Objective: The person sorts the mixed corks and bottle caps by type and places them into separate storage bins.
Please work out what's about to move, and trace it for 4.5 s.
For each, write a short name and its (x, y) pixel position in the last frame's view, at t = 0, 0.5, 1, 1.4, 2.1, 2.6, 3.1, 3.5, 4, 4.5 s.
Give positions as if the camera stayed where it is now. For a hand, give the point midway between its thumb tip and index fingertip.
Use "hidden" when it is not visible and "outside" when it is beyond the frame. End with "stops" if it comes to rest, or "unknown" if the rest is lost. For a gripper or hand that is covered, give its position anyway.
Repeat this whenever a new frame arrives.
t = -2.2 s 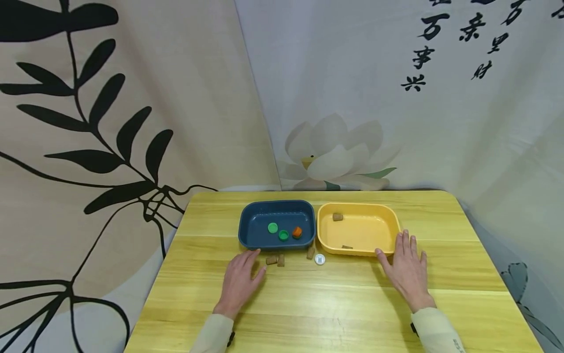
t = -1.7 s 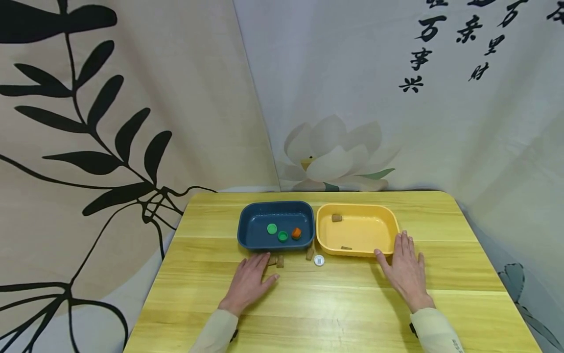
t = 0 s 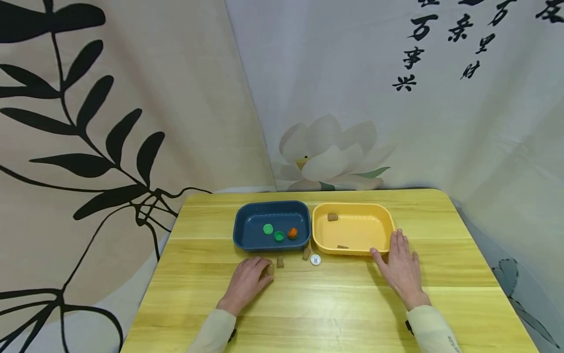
brown cork piece: (271, 270) (290, 258) (313, 242) (330, 233) (335, 230) (331, 235) (328, 240) stops
left hand: (268, 270) (285, 258) (310, 242) (326, 234) (331, 230) (328, 227) (321, 228) (307, 237) (286, 248) (275, 259)

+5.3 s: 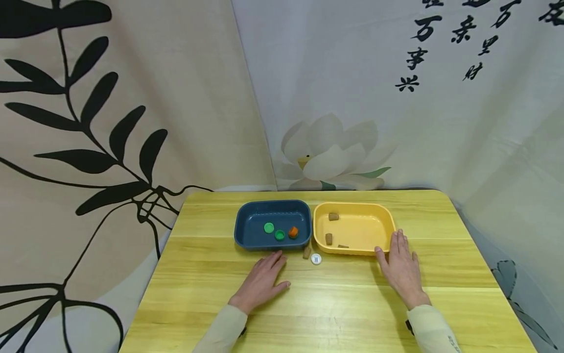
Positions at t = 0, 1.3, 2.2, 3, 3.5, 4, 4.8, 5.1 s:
brown cork piece: hidden hidden (285, 271) (318, 250) (336, 238) (342, 234) (344, 239) (344, 239)
left hand: (282, 269) (278, 271) (283, 269) (317, 250) (334, 238) (340, 233) (342, 225) (333, 232)

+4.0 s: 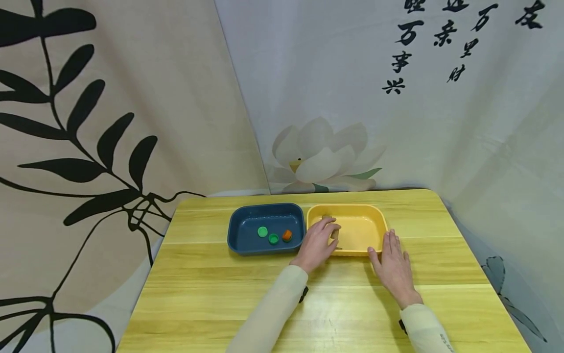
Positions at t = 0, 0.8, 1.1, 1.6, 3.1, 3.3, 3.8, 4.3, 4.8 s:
left hand: (333, 234) (335, 226) (326, 233) (308, 251) (306, 267) (305, 266) (298, 267) (297, 270) (294, 273)

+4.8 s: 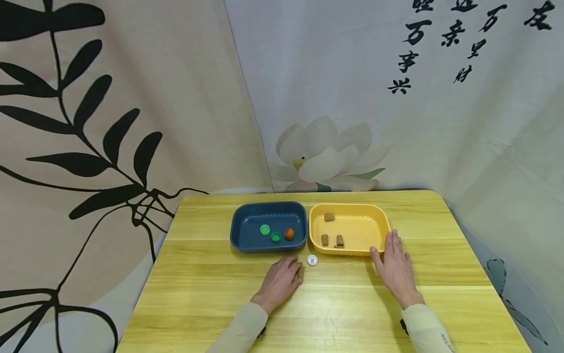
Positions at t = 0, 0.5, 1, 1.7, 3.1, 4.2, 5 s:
brown cork piece: (300, 271) (300, 272) (309, 271) (331, 249) hidden (331, 240) (331, 240)
left hand: (296, 272) (296, 273) (304, 271) (325, 250) (332, 228) (282, 237) (237, 234)

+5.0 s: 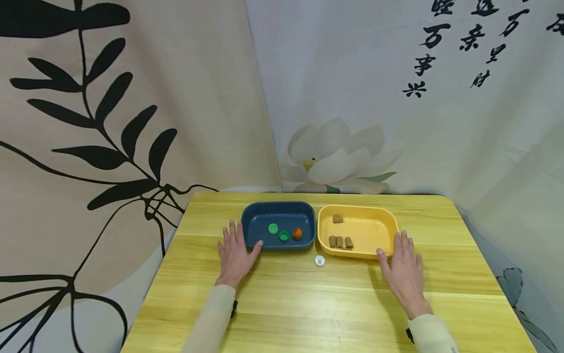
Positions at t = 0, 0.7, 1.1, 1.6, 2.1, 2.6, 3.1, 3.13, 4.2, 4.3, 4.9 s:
white bottle cap: (319, 261) (319, 261) (319, 261) (319, 267) (318, 274) (319, 273) (319, 276) (319, 276) (300, 252) (297, 249) (290, 228)
right hand: (383, 242) (331, 260) (312, 270) (307, 267) (307, 271) (311, 273) (313, 274) (313, 274) (294, 253) (292, 249) (285, 228)

